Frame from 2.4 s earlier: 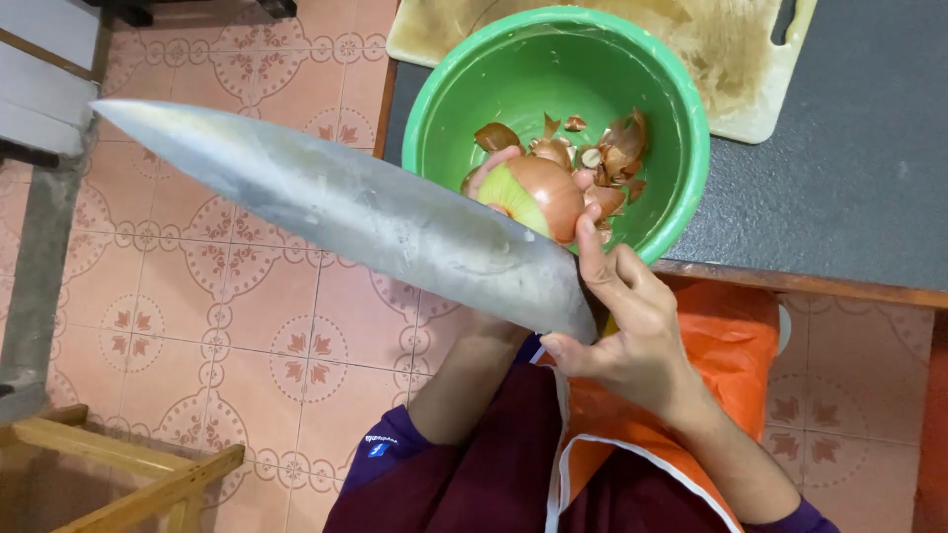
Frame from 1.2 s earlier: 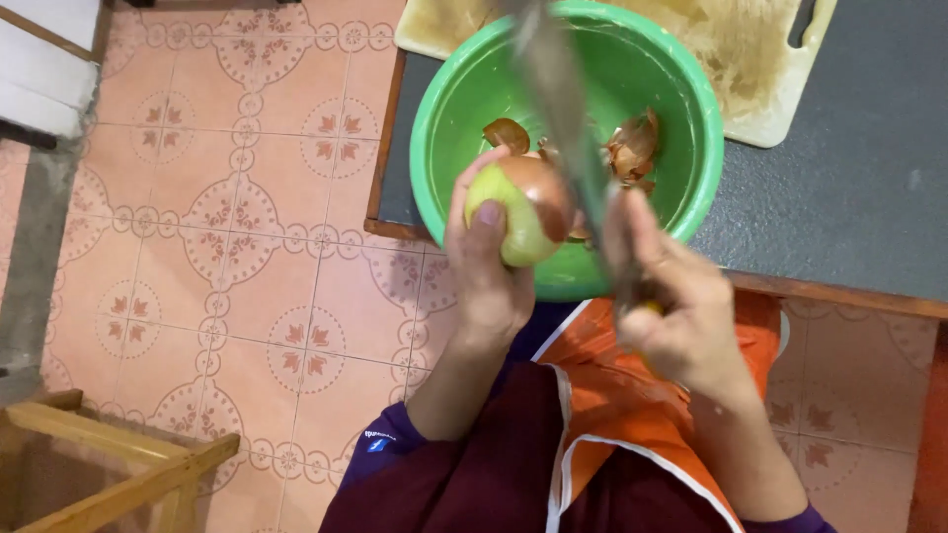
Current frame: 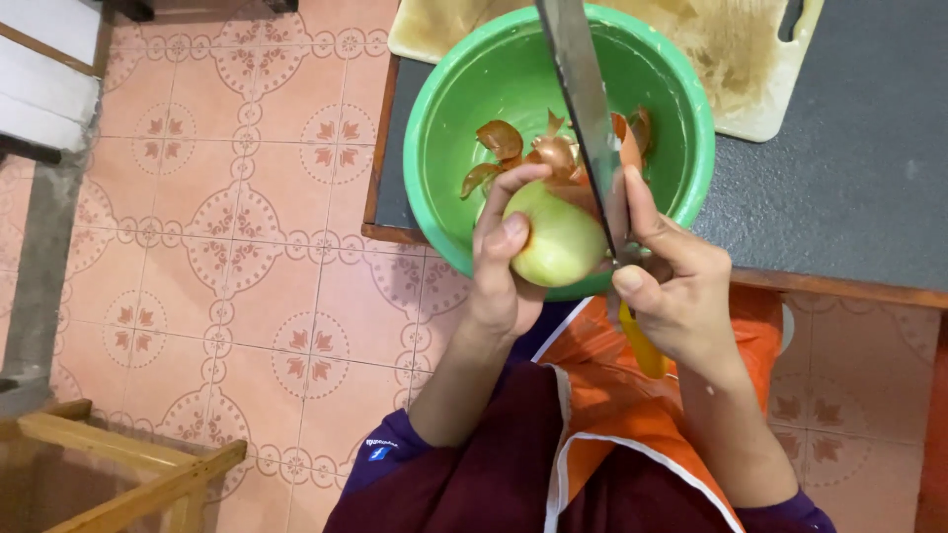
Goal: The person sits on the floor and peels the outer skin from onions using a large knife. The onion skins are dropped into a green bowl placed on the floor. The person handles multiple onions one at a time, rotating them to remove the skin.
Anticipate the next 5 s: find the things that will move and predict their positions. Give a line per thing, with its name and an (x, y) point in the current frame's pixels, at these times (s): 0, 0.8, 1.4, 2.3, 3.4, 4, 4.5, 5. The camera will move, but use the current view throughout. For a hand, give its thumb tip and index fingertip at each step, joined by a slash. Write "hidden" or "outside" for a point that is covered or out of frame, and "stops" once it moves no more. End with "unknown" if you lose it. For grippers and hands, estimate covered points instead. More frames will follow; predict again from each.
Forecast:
large knife with yellow handle: (598, 155) (514, 162) (613, 168) (437, 290) (454, 260) (468, 182) (429, 276) (421, 280)
yellow-green onion: (557, 234) (519, 218) (493, 219) (521, 220) (536, 225) (537, 223) (542, 237) (548, 237)
left hand: (524, 221)/(546, 174) (555, 251)/(508, 174) (447, 241)/(497, 172) (546, 240)/(514, 161) (561, 259)/(524, 207) (554, 271)/(528, 208) (524, 232)/(558, 192) (527, 266)/(545, 180)
right hand: (616, 272)/(629, 179) (583, 301)/(585, 221) (628, 222)/(647, 149) (554, 359)/(576, 237) (572, 363)/(589, 252) (570, 330)/(581, 234) (558, 371)/(588, 250) (559, 378)/(590, 254)

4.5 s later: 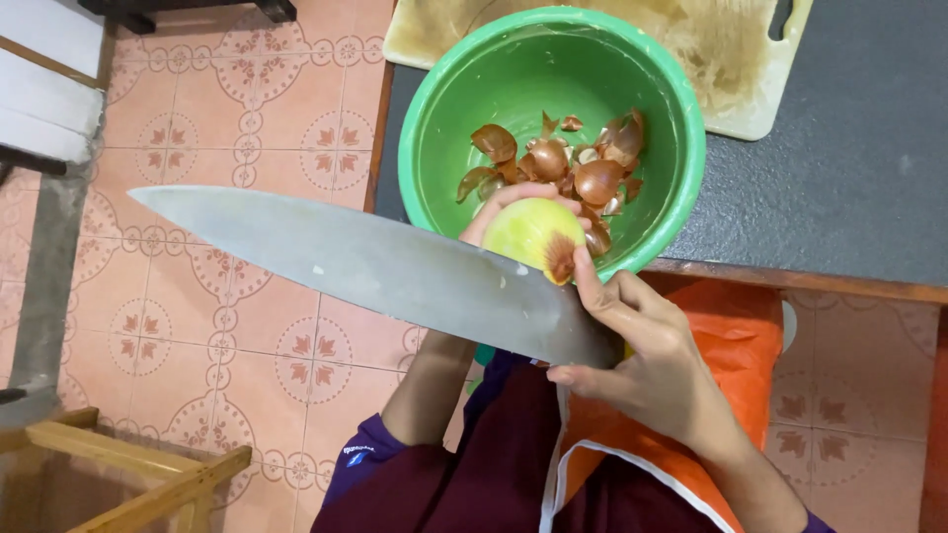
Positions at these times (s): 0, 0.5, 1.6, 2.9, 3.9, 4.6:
left hand: (514, 236)/(549, 196) (518, 271)/(533, 185) (520, 259)/(566, 211) (515, 256)/(539, 195) (525, 266)/(543, 206) (523, 260)/(557, 179)

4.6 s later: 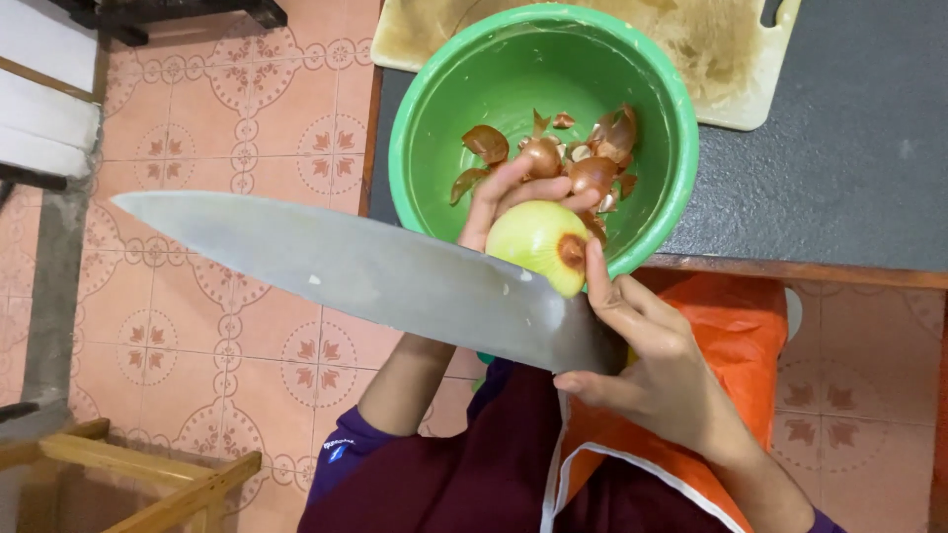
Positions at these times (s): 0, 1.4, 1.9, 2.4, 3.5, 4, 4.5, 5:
large knife with yellow handle: (415, 284) (387, 239) (406, 294) (602, 187) (413, 232) (521, 200) (540, 191) (597, 172)
yellow-green onion: (538, 249) (511, 253) (481, 249) (474, 257) (496, 237) (482, 259) (483, 244) (444, 307)
left hand: (516, 269)/(549, 184) (507, 302)/(510, 232) (465, 267)/(466, 206) (518, 300)/(449, 222) (499, 278)/(482, 206) (542, 285)/(464, 231) (539, 278)/(473, 216) (500, 353)/(426, 261)
right hand: (557, 384)/(590, 251) (533, 383)/(553, 250) (529, 377)/(550, 257) (616, 268)/(610, 252) (531, 347)/(536, 249) (565, 303)/(532, 294) (578, 260)/(553, 292) (611, 189)/(585, 228)

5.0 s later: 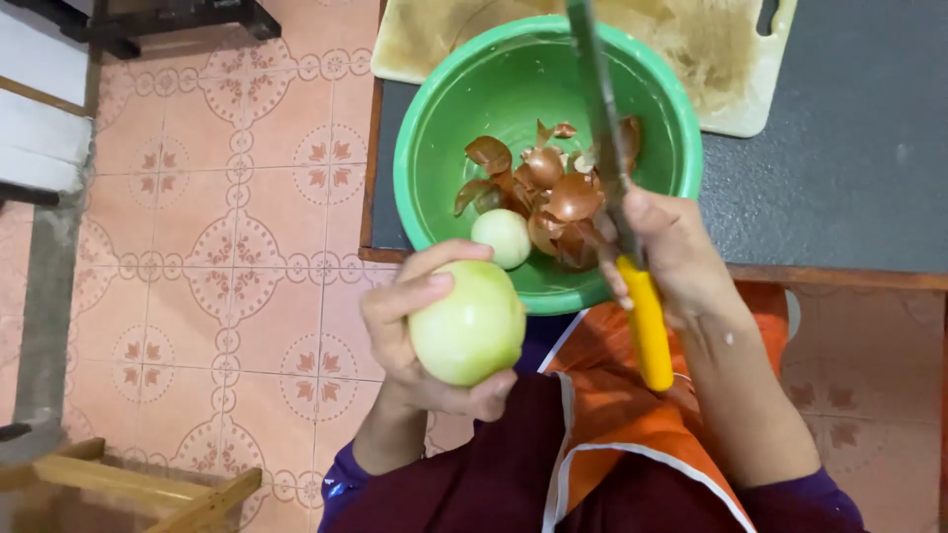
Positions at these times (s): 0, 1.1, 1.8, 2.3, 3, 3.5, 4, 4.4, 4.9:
large knife with yellow handle: (613, 185) (940, 350) outside outside (488, 267) (497, 212) (451, 242) (452, 266) (566, 187)
yellow-green onion: (467, 323) (462, 176) stops
brown-skinned onion: hidden outside outside outside (567, 269) (521, 289) (568, 254) (564, 262) (574, 255)
left hand: (524, 369)/(449, 277) (719, 279)/(726, 267) outside (889, 383)/(904, 291) (565, 314)/(540, 211) (551, 315)/(517, 210) (561, 333)/(534, 165) (550, 312)/(561, 205) (574, 272)/(542, 214)
right hand: (628, 202)/(601, 241) (928, 473)/(902, 405) outside (902, 506)/outside (588, 399)/(611, 275) (555, 358)/(585, 254) (549, 365)/(590, 241) (568, 386)/(596, 252) (583, 298)/(581, 219)

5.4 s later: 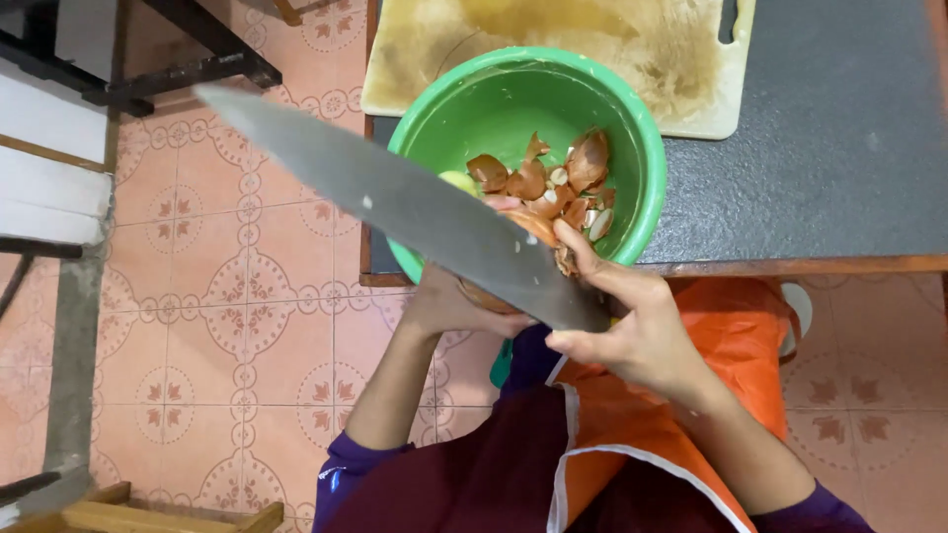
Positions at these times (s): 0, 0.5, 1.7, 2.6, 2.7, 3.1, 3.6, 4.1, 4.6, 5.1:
large knife with yellow handle: (444, 225) (618, 177) (383, 279) (396, 255) (390, 255) (574, 189) (411, 233) (514, 179) (479, 173) (397, 266)
brown-skinned onion: (507, 258) (471, 238) (489, 219) (495, 218) (493, 218) (478, 239) (496, 223) (484, 246) (456, 227) (475, 218)
left hand: (539, 331)/(502, 227) (520, 290)/(437, 191) (433, 260)/(474, 226) (451, 207)/(537, 202) (438, 225)/(519, 203) (475, 268)/(470, 195) (484, 260)/(479, 186) (479, 278)/(464, 194) (411, 236)/(454, 180) (438, 233)/(438, 176)
right hand: (547, 346)/(560, 233) (622, 199)/(599, 253) (510, 345)/(537, 224) (515, 347)/(548, 232) (511, 344)/(547, 235) (585, 287)/(578, 188) (518, 352)/(550, 237) (559, 292)/(564, 223) (544, 272)/(572, 180) (509, 335)/(516, 218)

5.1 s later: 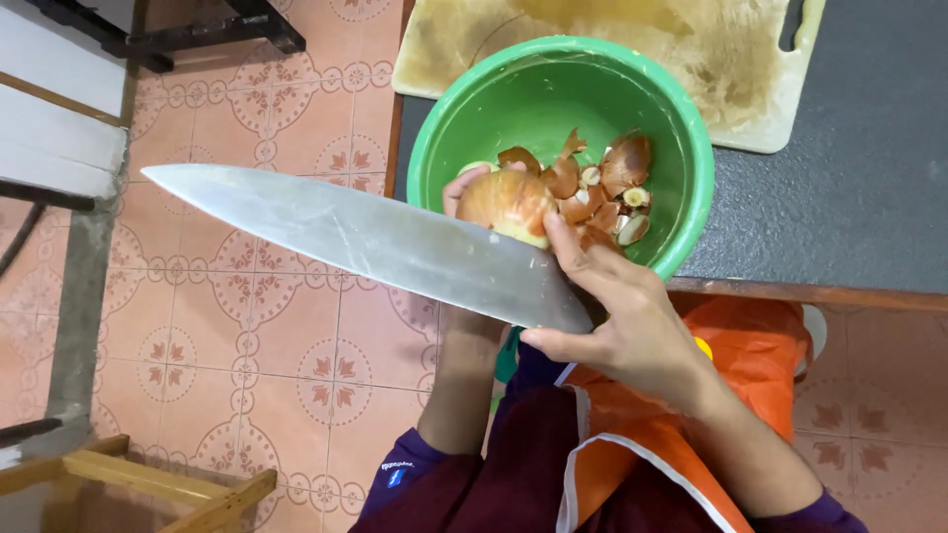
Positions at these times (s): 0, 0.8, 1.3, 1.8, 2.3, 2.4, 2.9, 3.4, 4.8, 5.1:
large knife with yellow handle: (422, 255) (438, 267) (535, 160) (417, 234) (631, 176) (640, 175) (433, 281) (430, 294) (450, 206) (462, 228)
brown-skinned onion: (507, 212) (513, 226) (512, 250) (511, 231) (489, 258) (492, 246) (532, 216) (538, 227) (545, 217) (539, 219)
left hand: (468, 225)/(471, 164) (492, 250)/(492, 187) (498, 274)/(494, 195) (482, 275)/(496, 197) (448, 264)/(485, 201) (437, 248)/(486, 194) (475, 204)/(515, 186) (489, 207)/(519, 183) (498, 231)/(514, 190) (500, 231)/(514, 197)
right hand: (531, 336)/(550, 216) (563, 349)/(572, 222) (586, 297)/(597, 205) (536, 347)/(560, 229) (625, 245)/(624, 168) (631, 233)/(642, 154) (538, 353)/(578, 213) (535, 363)/(584, 234) (562, 323)/(595, 230) (585, 345)/(597, 232)

